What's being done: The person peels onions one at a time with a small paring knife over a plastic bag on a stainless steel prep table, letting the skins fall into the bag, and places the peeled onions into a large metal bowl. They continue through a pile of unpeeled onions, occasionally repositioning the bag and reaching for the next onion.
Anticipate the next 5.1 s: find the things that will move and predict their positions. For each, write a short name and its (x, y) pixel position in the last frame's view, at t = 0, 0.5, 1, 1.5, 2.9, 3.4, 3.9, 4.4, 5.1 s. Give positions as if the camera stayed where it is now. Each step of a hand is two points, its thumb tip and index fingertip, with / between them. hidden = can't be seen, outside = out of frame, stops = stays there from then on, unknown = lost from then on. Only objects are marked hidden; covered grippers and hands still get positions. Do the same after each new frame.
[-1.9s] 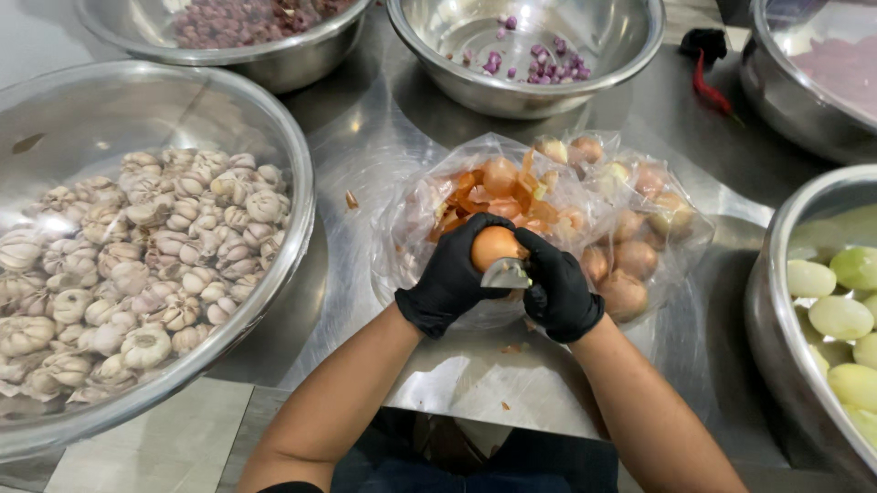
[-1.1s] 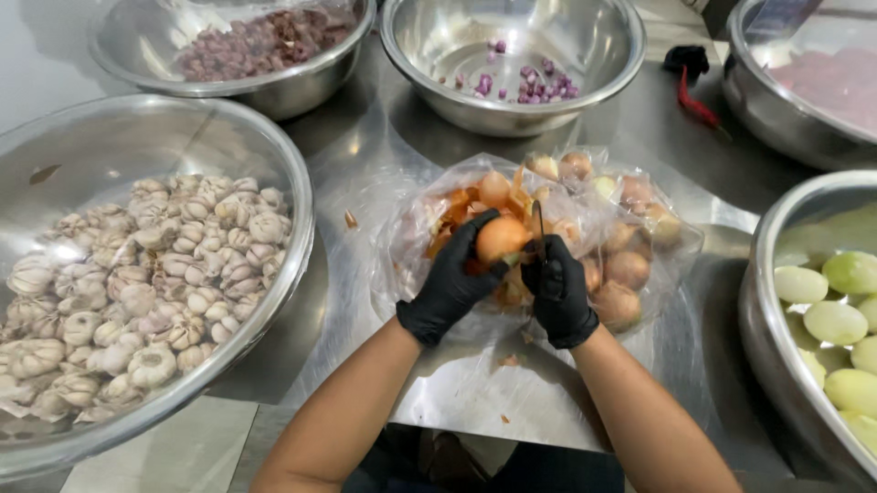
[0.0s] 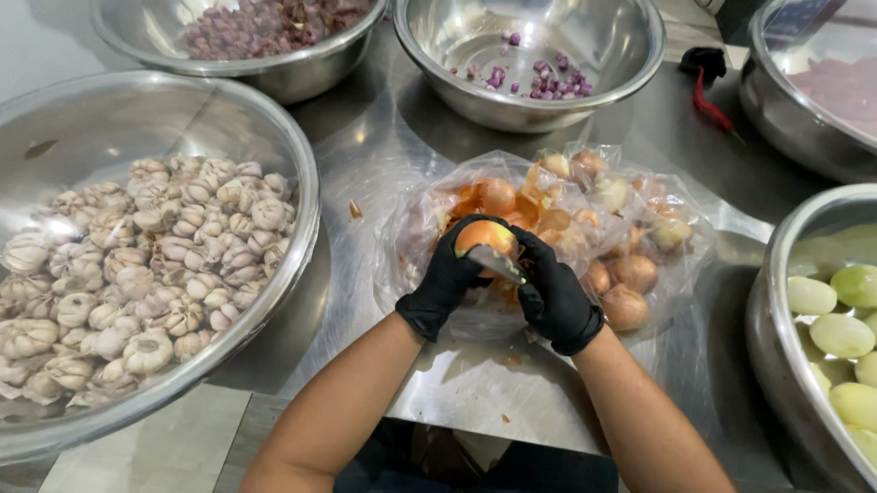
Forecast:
yellow onion: (485, 245) (486, 247) (486, 248) (495, 274) (491, 230) stops
red-handled knife: (507, 270) (505, 278) (505, 267) (515, 300) (503, 253) (539, 248) (510, 231) (540, 236) (506, 238)
left hand: (490, 250)/(495, 223) (498, 265)/(497, 228) (504, 272)/(498, 226) (517, 299)/(518, 262) (506, 259)/(489, 202) (511, 266)/(487, 209) (508, 266)/(485, 207) (501, 253)/(479, 206) (505, 252)/(495, 212)
right hand: (526, 283)/(519, 228) (527, 284)/(520, 227) (523, 276)/(515, 228) (521, 308)/(509, 252) (516, 270)/(523, 218) (536, 265)/(541, 211) (520, 260)/(518, 225) (541, 254)/(545, 205) (518, 261)/(518, 221)

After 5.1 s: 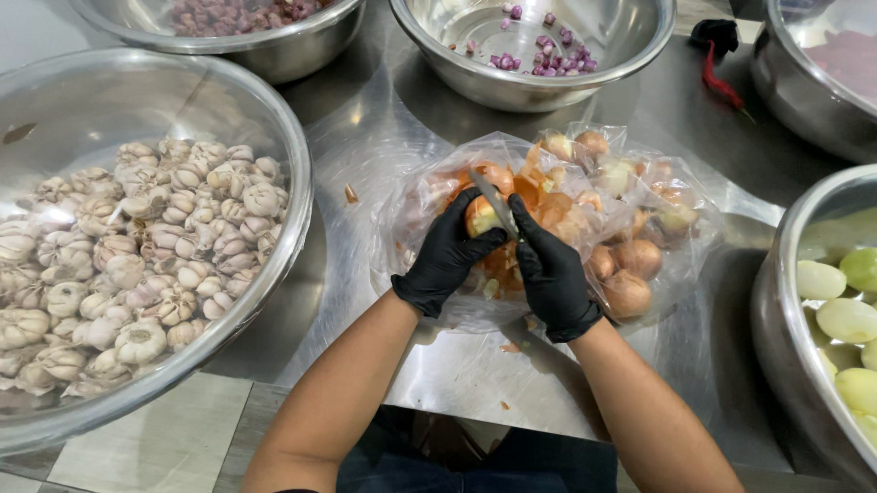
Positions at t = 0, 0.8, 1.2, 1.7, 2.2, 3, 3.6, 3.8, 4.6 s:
red-handled knife: (507, 222) (495, 243) (533, 215) (497, 253) (495, 234) (541, 222) (506, 220) (518, 201) (481, 248)
left hand: (505, 236)/(495, 194) (504, 252)/(501, 208) (500, 244)/(491, 197) (499, 245)/(496, 206) (500, 245)/(489, 204) (475, 230)/(469, 183) (499, 239)/(478, 189) (499, 241)/(489, 184) (482, 223)/(482, 187)
right hand: (519, 245)/(519, 203) (519, 265)/(506, 211) (534, 234)/(529, 197) (516, 267)/(512, 208) (510, 259)/(507, 212) (547, 225)/(540, 186) (513, 249)/(515, 207) (529, 236)/(525, 204) (508, 271)/(513, 209)

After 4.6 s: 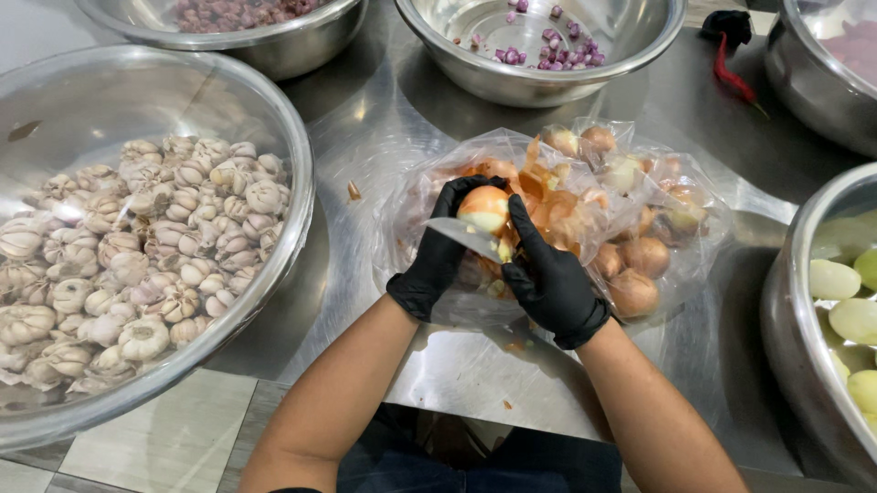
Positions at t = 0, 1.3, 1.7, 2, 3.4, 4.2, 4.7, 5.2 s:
red-handled knife: (485, 245) (490, 233) (490, 235) (551, 197) (500, 229) (511, 221) (555, 200) (495, 246)
left hand: (486, 220)/(487, 183) (501, 247)/(490, 195) (497, 256)/(499, 213) (507, 244)/(495, 195) (504, 232)/(486, 186) (508, 238)/(488, 178) (485, 218)/(493, 180) (461, 200)/(479, 178)
right hand: (512, 268)/(518, 205) (507, 262)/(504, 209) (509, 262)/(504, 211) (545, 229)/(554, 175) (511, 255)/(509, 203) (531, 248)/(528, 199) (555, 220)/(552, 197) (514, 269)/(522, 205)

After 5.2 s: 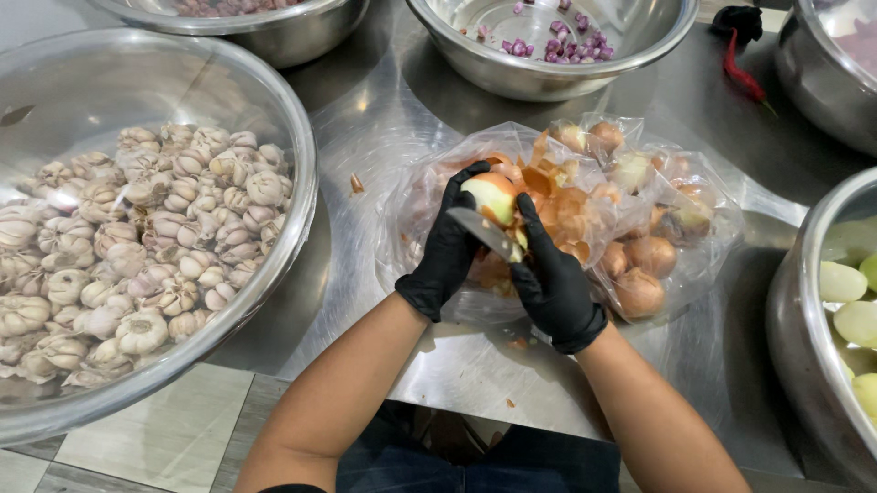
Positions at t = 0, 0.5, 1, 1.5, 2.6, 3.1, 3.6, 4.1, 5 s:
yellow onion: (488, 199) (487, 201) (489, 222) (505, 244) (507, 224) (505, 216) stops
red-handled knife: (500, 242) (497, 235) (501, 242) (515, 247) (550, 215) (566, 216) (635, 197) (512, 243) (546, 198)
left hand: (467, 194)/(485, 173) (488, 206)/(483, 177) (507, 258)/(509, 204) (526, 282)/(535, 236) (525, 255)/(515, 205) (517, 240)/(511, 192) (495, 235)/(506, 192) (506, 248)/(507, 198) (508, 242)/(510, 184)
right hand: (519, 266)/(529, 201) (513, 262)/(524, 199) (524, 264)/(523, 211) (528, 259)/(540, 227) (538, 247)/(544, 225) (593, 220)/(548, 227) (657, 190)/(610, 213) (533, 260)/(529, 199) (546, 232)/(544, 195)

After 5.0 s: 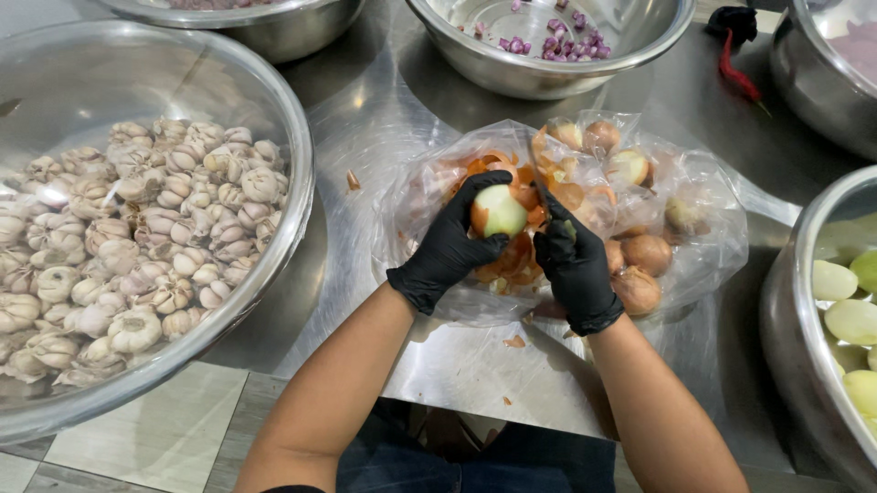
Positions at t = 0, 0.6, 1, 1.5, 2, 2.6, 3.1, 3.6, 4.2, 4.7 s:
yellow onion: (497, 212) (499, 204) (499, 215) (498, 207) (507, 219) (492, 215) (490, 217) (479, 204) (489, 215) (483, 216)
red-handled knife: (543, 196) (507, 238) (529, 204) (511, 228) (545, 207) (505, 230) (512, 213) (563, 202) (516, 207) (508, 237)
left hand: (505, 240)/(507, 182) (505, 240)/(506, 174) (513, 242)/(508, 184) (514, 231)/(501, 172) (519, 240)/(509, 187) (516, 244)/(498, 185) (501, 232)/(498, 188) (490, 221)/(484, 170) (499, 228)/(489, 178) (491, 227)/(480, 180)
right hand: (543, 230)/(541, 194) (532, 253)/(544, 189) (538, 240)/(533, 195) (532, 253)/(533, 192) (544, 224)/(549, 183) (520, 251)/(520, 200) (521, 248)/(518, 208) (542, 234)/(562, 176) (529, 234)/(533, 192) (521, 263)/(522, 201)

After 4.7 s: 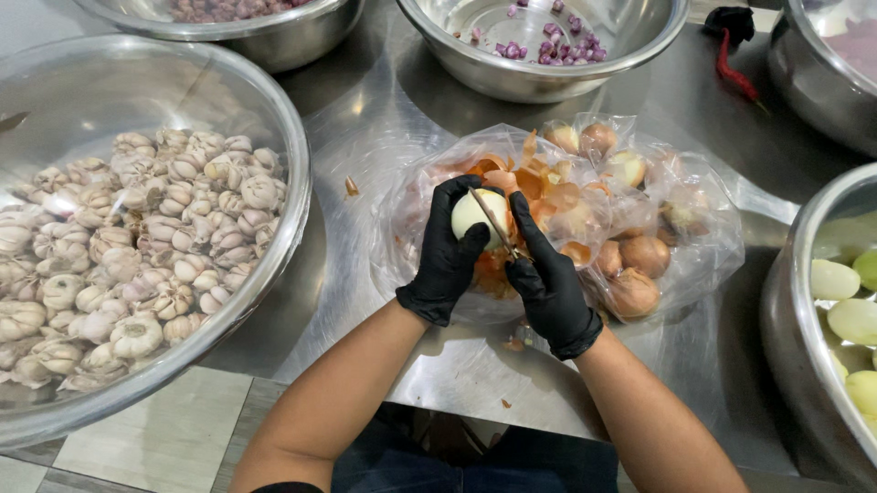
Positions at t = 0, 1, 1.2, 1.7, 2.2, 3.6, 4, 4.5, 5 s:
yellow onion: (480, 219) (489, 199) (490, 201) (475, 190) (484, 204) (474, 201) (477, 206) (487, 216) (492, 223)
red-handled knife: (504, 240) (502, 226) (504, 216) (554, 196) (503, 213) (558, 199) (496, 232) (547, 200) (520, 211)
left hand: (487, 230)/(477, 184) (492, 218)/(481, 172) (486, 209)/(476, 172) (463, 196)/(462, 164) (502, 227)/(476, 173) (476, 209)/(477, 172) (494, 225)/(480, 176) (511, 237)/(496, 187) (517, 244)/(499, 194)
right hand: (518, 266)/(518, 204) (514, 256)/(522, 204) (516, 253)/(523, 210) (547, 227)/(563, 178) (516, 255)/(520, 211) (551, 227)/(561, 181) (515, 254)/(516, 199) (543, 237)/(545, 186) (526, 245)/(526, 195)

